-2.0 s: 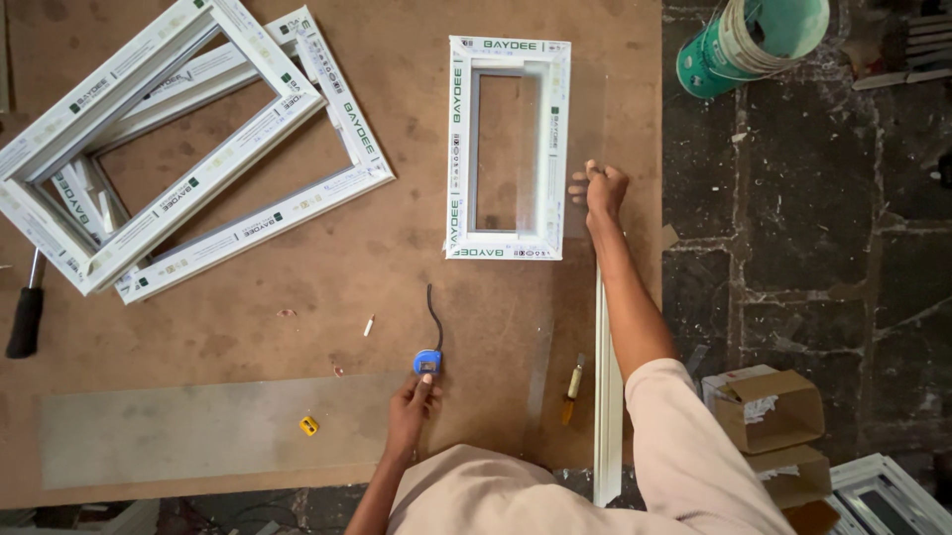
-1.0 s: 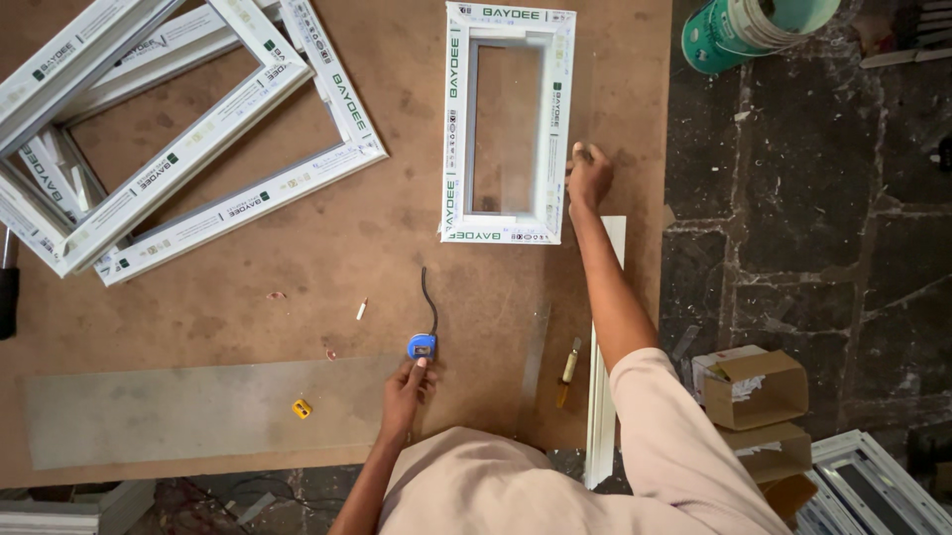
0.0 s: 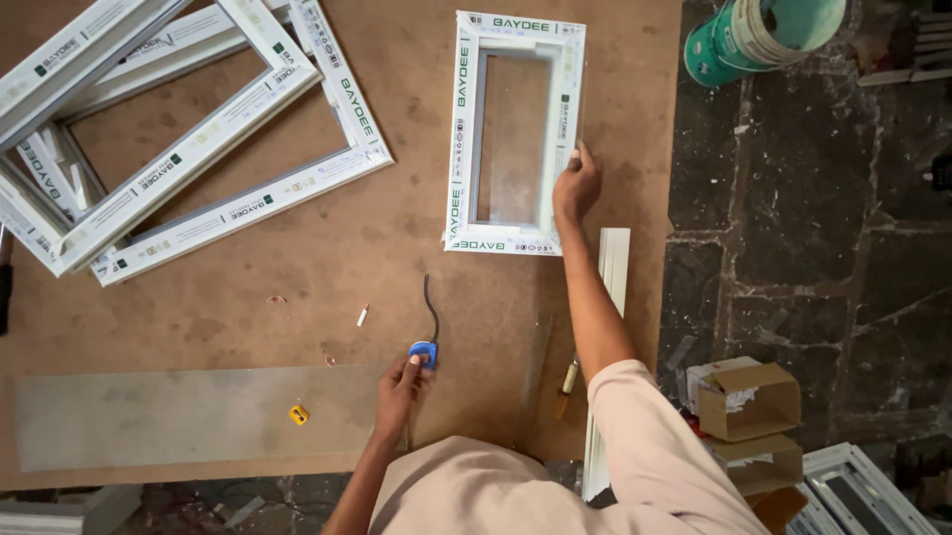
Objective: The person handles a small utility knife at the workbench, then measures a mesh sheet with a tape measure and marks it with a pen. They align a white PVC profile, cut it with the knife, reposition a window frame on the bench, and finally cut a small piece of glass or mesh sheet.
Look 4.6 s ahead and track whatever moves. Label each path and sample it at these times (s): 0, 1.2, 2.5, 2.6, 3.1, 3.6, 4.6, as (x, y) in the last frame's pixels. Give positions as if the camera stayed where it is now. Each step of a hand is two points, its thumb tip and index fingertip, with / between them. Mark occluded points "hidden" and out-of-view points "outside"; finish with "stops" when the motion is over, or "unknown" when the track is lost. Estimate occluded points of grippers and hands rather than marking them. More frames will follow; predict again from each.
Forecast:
small white PVC window frame: (515, 135) (513, 136) (545, 88) (538, 91) (560, 193) stops
clear rectangular glass pane: (518, 138) (513, 138) (539, 93) (533, 95) (556, 139) stops
narrow clear glass strip: (537, 366) (537, 366) (537, 366) (537, 366) (537, 366) (537, 366) (492, 391)
glass cutter with yellow handle: (567, 386) (567, 386) (567, 386) (567, 386) (567, 386) (567, 386) (558, 408)
left hand: (416, 356)/(429, 360) (455, 246)/(444, 231) (591, 178)/(584, 184) (586, 181)/(571, 194) (511, 434)/(522, 393) (521, 433)/(526, 397) (452, 448)/(459, 457)
right hand: (576, 142)/(581, 128) (547, 154)/(570, 121) (647, 107)/(669, 84) (661, 226)/(684, 214) (593, 434)/(640, 430) (579, 446)/(619, 421) (548, 411)/(546, 395)

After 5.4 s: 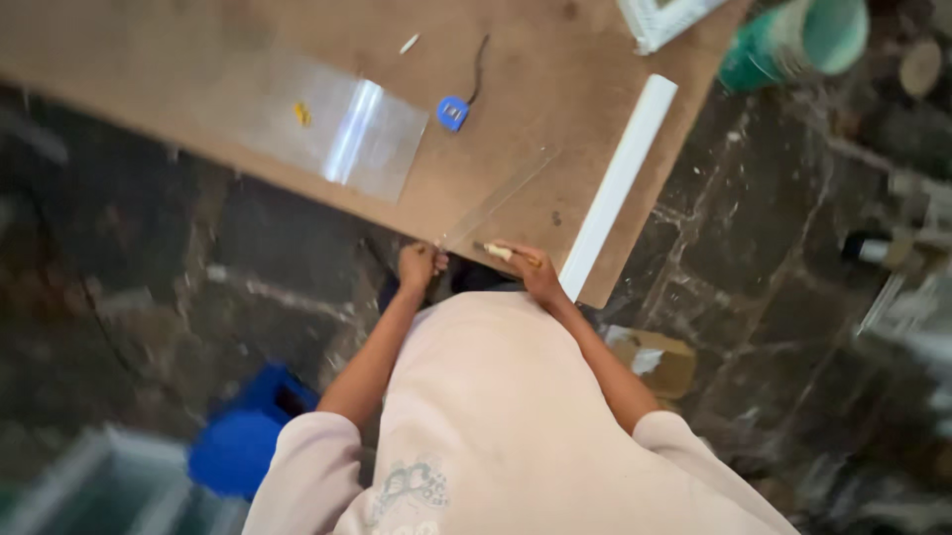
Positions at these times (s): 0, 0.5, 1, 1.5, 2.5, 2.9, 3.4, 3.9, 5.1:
narrow clear glass strip: (495, 201) (498, 202) (494, 203) (491, 207) (478, 227) (481, 222) (488, 216) (488, 215) (471, 236)
glass cutter with yellow handle: (503, 254) (490, 253) (480, 259) (498, 262) (504, 262) (491, 263) (489, 260) (497, 262) (509, 243)
left hand: (441, 231)/(450, 244) (444, 249)/(447, 248) (441, 249)/(446, 253) (436, 259)/(444, 261) (432, 288)/(439, 290) (443, 269)/(449, 273) (449, 260)/(453, 269) (451, 257)/(453, 267) (438, 283)/(444, 282)
right hand: (503, 252)/(491, 239) (482, 256)/(473, 243) (470, 261)/(458, 248) (492, 266)/(482, 256) (499, 262)/(490, 255) (485, 264)/(475, 252) (483, 264)/(473, 251) (490, 266)/(481, 255) (506, 238)/(495, 234)

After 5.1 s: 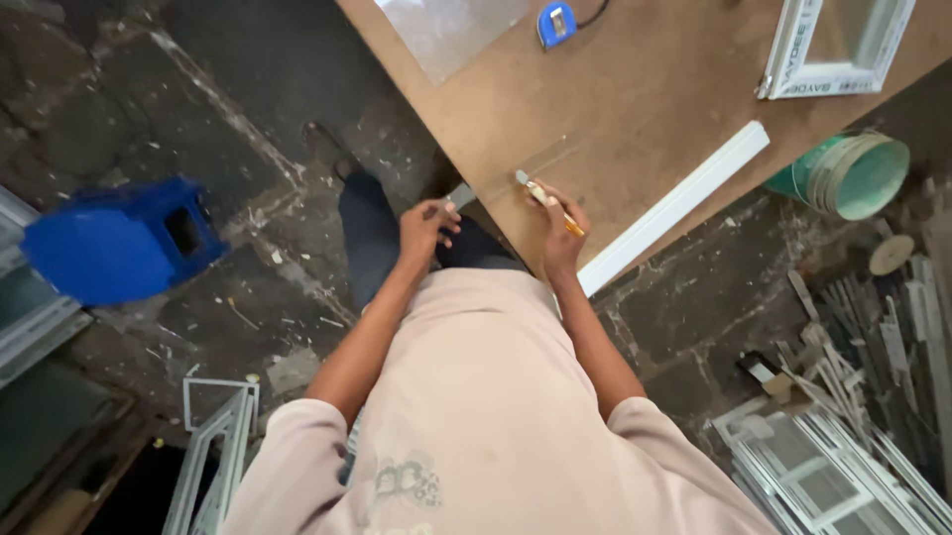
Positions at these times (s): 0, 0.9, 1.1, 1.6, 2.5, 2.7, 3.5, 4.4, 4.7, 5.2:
narrow clear glass strip: (509, 172) (509, 176) (508, 178) (512, 177) (492, 189) (492, 179) (492, 175) (489, 178) (468, 201) (450, 195)
glass cutter with yellow handle: (549, 204) (567, 180) (522, 210) (514, 214) (526, 201) (527, 200) (535, 185) (521, 220) (549, 220) (545, 211)
left hand: (453, 200)/(458, 202) (474, 189)/(474, 189) (476, 188)/(476, 186) (475, 186)/(475, 188) (456, 200)/(460, 203) (455, 193)/(458, 194) (470, 179)/(469, 181) (468, 179)/(471, 182) (449, 212)/(453, 215) (445, 198)/(452, 200)
right hand: (554, 196)/(544, 185) (558, 176)/(561, 153) (519, 207)/(512, 191) (510, 211)/(506, 197) (519, 208)/(520, 190) (517, 209)/(520, 189) (526, 187)/(537, 158) (515, 214)/(510, 199) (548, 230)/(541, 211) (549, 218)/(539, 203)

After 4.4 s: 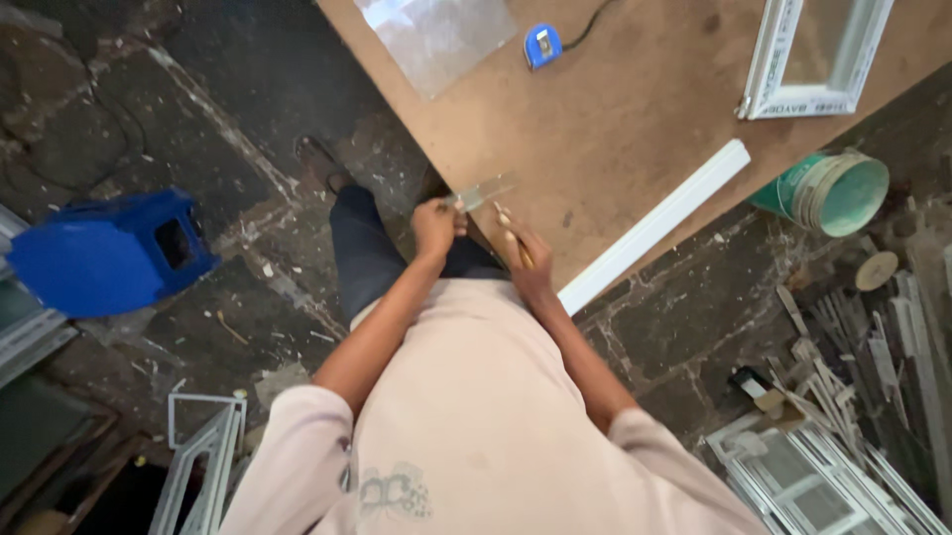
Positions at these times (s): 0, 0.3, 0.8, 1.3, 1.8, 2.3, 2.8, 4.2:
narrow clear glass strip: (482, 193) (461, 216) (443, 209) (446, 208) (487, 181) (487, 178) (499, 183) (315, 142)
glass cutter with yellow handle: (513, 235) (540, 234) (537, 226) (543, 221) (566, 212) (575, 229) (594, 187) (514, 92)
left hand: (461, 194)/(465, 197) (442, 227)/(446, 229) (438, 212)/(445, 214) (441, 208)/(449, 210) (488, 179)/(474, 185) (480, 189)/(473, 154) (495, 178)/(495, 167) (317, 151)/(324, 137)
right hand: (508, 229)/(503, 213) (541, 245)/(534, 226) (542, 233)/(532, 218) (552, 227)/(541, 214) (566, 209)/(558, 194) (556, 223)/(548, 210) (569, 174)/(565, 160) (330, 130)/(338, 130)

